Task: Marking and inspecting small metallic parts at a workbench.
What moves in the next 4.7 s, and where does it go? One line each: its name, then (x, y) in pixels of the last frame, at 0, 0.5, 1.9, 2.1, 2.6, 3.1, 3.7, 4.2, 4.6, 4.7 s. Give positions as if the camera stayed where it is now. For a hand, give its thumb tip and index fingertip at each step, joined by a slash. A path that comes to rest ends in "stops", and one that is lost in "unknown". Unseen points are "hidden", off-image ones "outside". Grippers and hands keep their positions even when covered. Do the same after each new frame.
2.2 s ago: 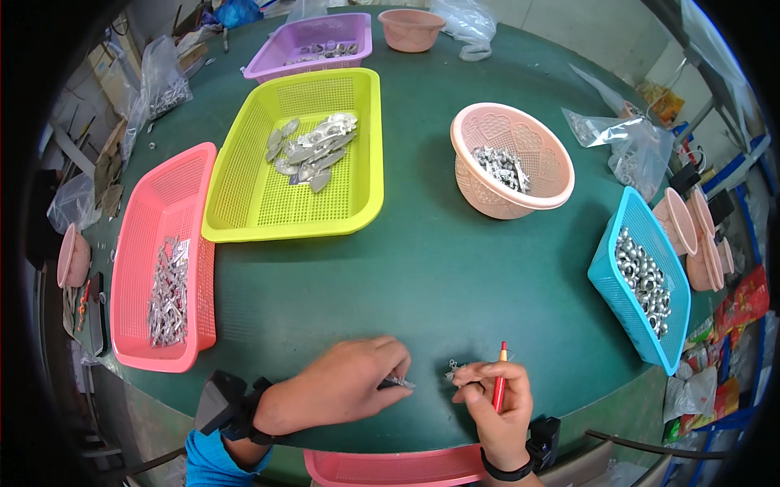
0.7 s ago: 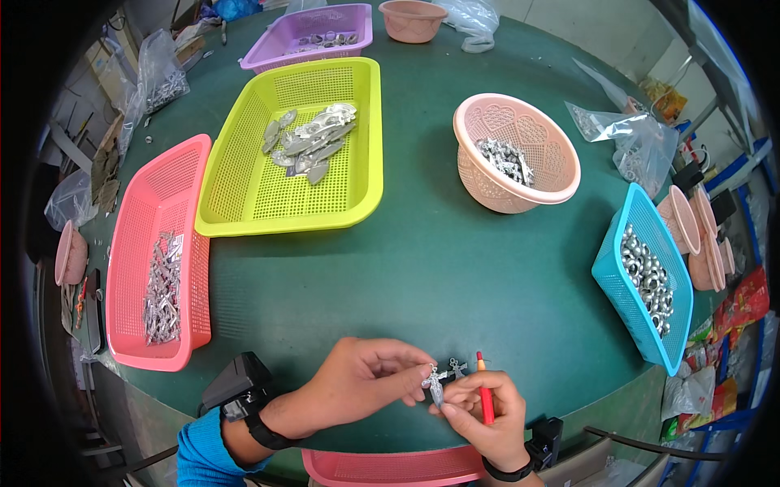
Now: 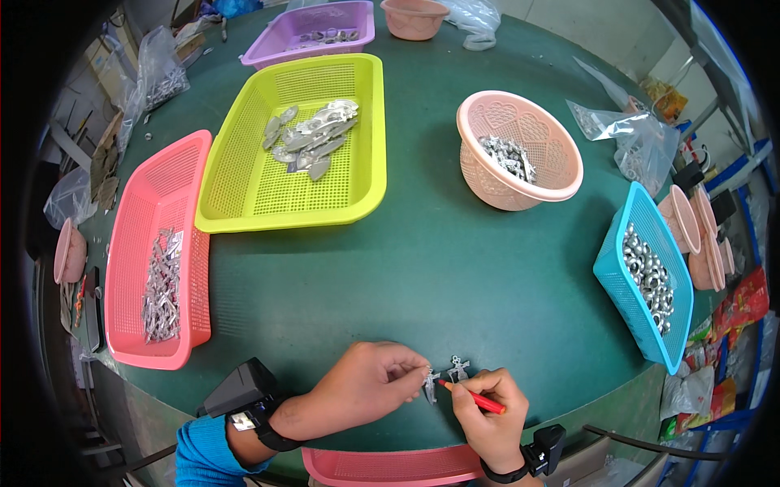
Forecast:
red marking pencil: (475, 398) (496, 394) (522, 380) (494, 374) (646, 181) (619, 409) (605, 387) (593, 369) hidden hidden
pink tray with a few metal parts: (394, 466) (394, 466) (394, 466) (394, 466) (394, 466) (412, 446) outside (426, 326) stops
left hand: (424, 375)/(427, 374) (425, 373)/(429, 372) (432, 365)/(437, 363) (424, 357)/(428, 352) (130, 322)/(138, 319) (331, 454)/(341, 438) outside (257, 389)/(262, 385) (291, 408)/(287, 405) (295, 408)/(291, 405)
right hand: (452, 389)/(467, 388) (469, 385)/(473, 379) (478, 385)/(505, 361) (462, 382)/(481, 357) (631, 218)/(651, 193) (612, 398)/(603, 394) unknown

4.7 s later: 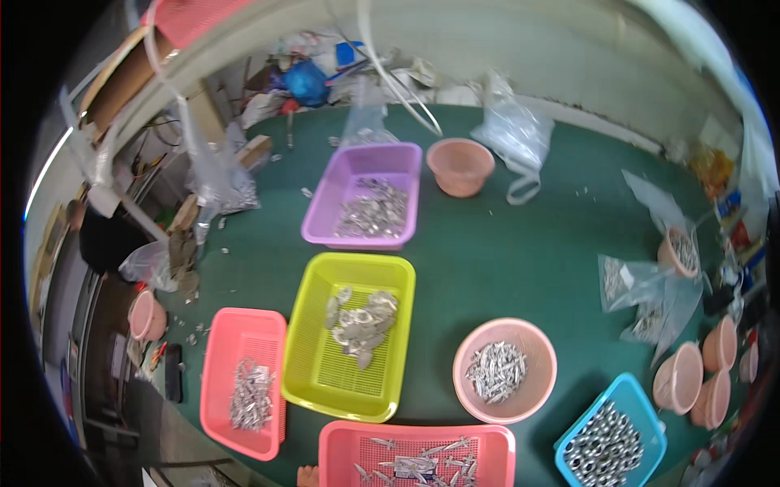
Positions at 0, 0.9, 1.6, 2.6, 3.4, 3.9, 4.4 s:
pink tray with a few metal parts: (417, 459) (417, 459) (433, 473) (579, 279) (550, 248) stops
yellow-green plastic tray: (350, 336) (350, 336) (350, 336) (360, 335) (386, 405) (373, 388) (425, 442)
round peach basket of metal parts: (505, 370) (505, 370) (505, 370) (505, 370) (543, 329) (539, 322) (539, 322)
pile of leaf-shaped metal parts: (362, 324) (362, 324) (362, 324) (362, 324) (389, 392) (382, 375) hidden
left hand: (327, 477)/(324, 474) (345, 473)/(341, 468) (272, 474)/(282, 475) (345, 396)/(354, 399) (354, 452)/(366, 447) (315, 422)/(298, 380) (338, 448)/(321, 414)
right hand: outside outside outside (586, 335)/(580, 330) (523, 359)/(507, 353) (417, 451)/(445, 439) (486, 475)/(480, 468)

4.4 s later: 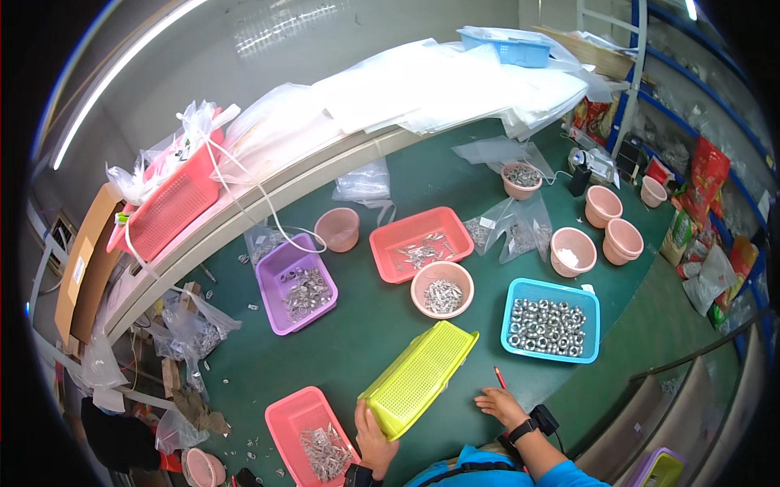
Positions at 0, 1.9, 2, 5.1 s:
yellow-green plastic tray: (418, 379) (554, 407) (558, 405) hidden
left hand: (389, 426)/(365, 407) (480, 435)/(473, 430) (477, 432)/(471, 428) (388, 468)/outside
right hand: (488, 391)/(482, 391) (583, 428)/(579, 427) (581, 428)/(577, 426) unknown

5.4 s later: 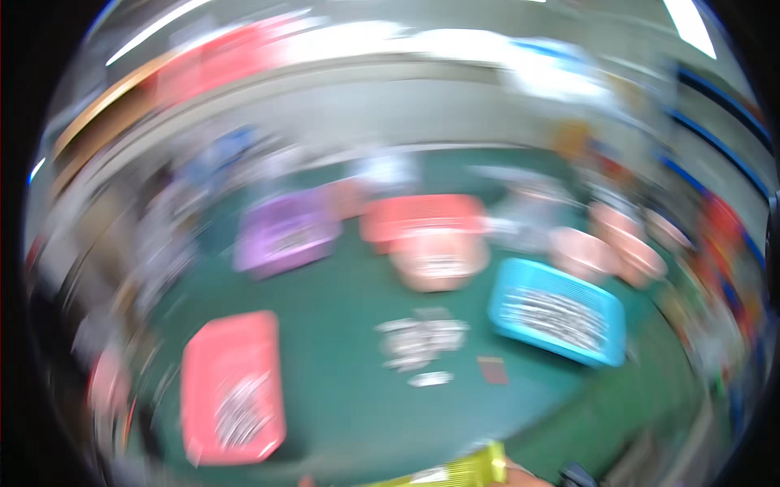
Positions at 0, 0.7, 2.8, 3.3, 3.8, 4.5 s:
yellow-green plastic tray: (451, 470) (477, 470) outside stops
left hand: (320, 482)/(319, 473) outside unknown
right hand: (490, 485)/(486, 474) (503, 475)/(494, 463) (517, 468)/(516, 460) (514, 471)/(514, 462) (528, 470)/(527, 464) (520, 446)/(526, 451)

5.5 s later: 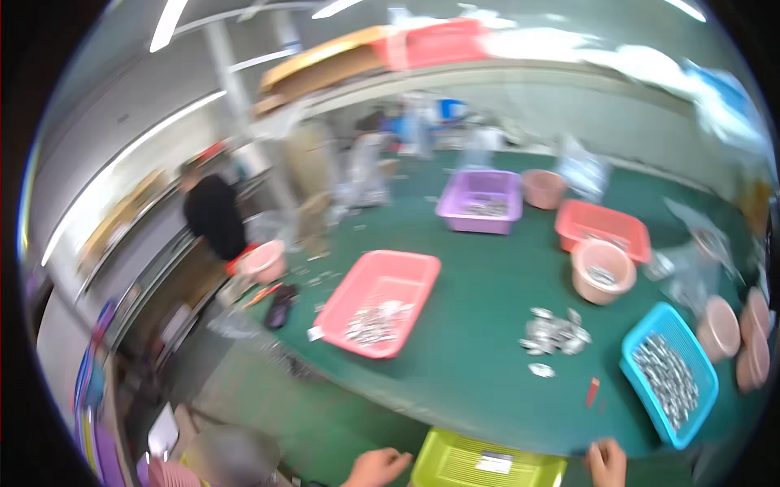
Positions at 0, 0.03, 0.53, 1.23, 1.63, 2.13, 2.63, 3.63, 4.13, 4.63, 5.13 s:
pile of leaf-shaped metal parts: (555, 332) (555, 332) (553, 338) (523, 387) (525, 391) (517, 384) stops
leaf-shaped metal part: hidden hidden hidden hidden (500, 388) (485, 382) (497, 434) (494, 434) (509, 439) stops
leaf-shaped metal part: hidden hidden hidden hidden (549, 400) (545, 406) (526, 430) (529, 435) stops
left hand: (412, 460)/(404, 464) (411, 452)/(403, 457) (560, 343)/(559, 312) (517, 384)/(522, 364) (502, 397)/(507, 376) (485, 393)/(484, 379) (493, 430)/(491, 425) (477, 434)/(486, 425) (494, 448)/(495, 427) (506, 449)/(508, 429) (506, 448)/(511, 428)
right hand: (583, 458)/(588, 459) (581, 442)/(590, 436) (577, 416)/(581, 398) (566, 380)/(573, 365) (570, 359)/(573, 345) (543, 413)/(551, 402) (535, 439)/(541, 442) (539, 439)/(544, 444) stops

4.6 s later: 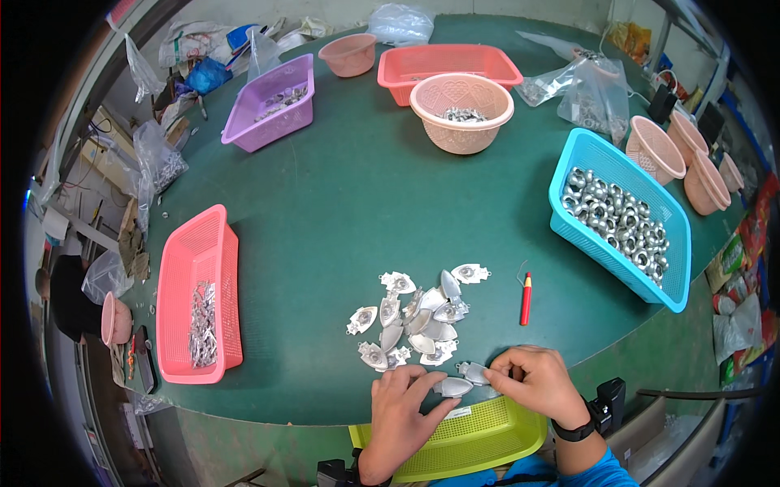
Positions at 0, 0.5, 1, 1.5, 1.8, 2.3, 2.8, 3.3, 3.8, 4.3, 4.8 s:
leaf-shaped metal part: (453, 387) (454, 386) (452, 388) (454, 390) (458, 396) (461, 400) (462, 402) (457, 390) (450, 396) (440, 380) (438, 411)
leaf-shaped metal part: (474, 373) (477, 369) (480, 366) (478, 368) (479, 365) (472, 413) (472, 415) (478, 376) (479, 370) (481, 367) (477, 394)
left hand: (454, 402)/(441, 379) (453, 403)/(444, 377) (451, 404)/(443, 378) (450, 405)/(444, 379) (455, 415)/(448, 380) (481, 433)/(464, 375) (482, 436)/(466, 379) (466, 396)/(437, 388) (462, 400)/(453, 389) (434, 406)/(418, 387) (438, 419)/(435, 399)
right hand: (491, 374)/(502, 374) (496, 372)/(505, 373) (502, 362)/(503, 360) (499, 368)/(498, 363) (494, 371)/(499, 374) (482, 423)/(493, 424) (483, 428)/(494, 427) (492, 386)/(499, 388) (490, 382)/(496, 384) (504, 378)/(509, 366) (488, 396)/(486, 376)

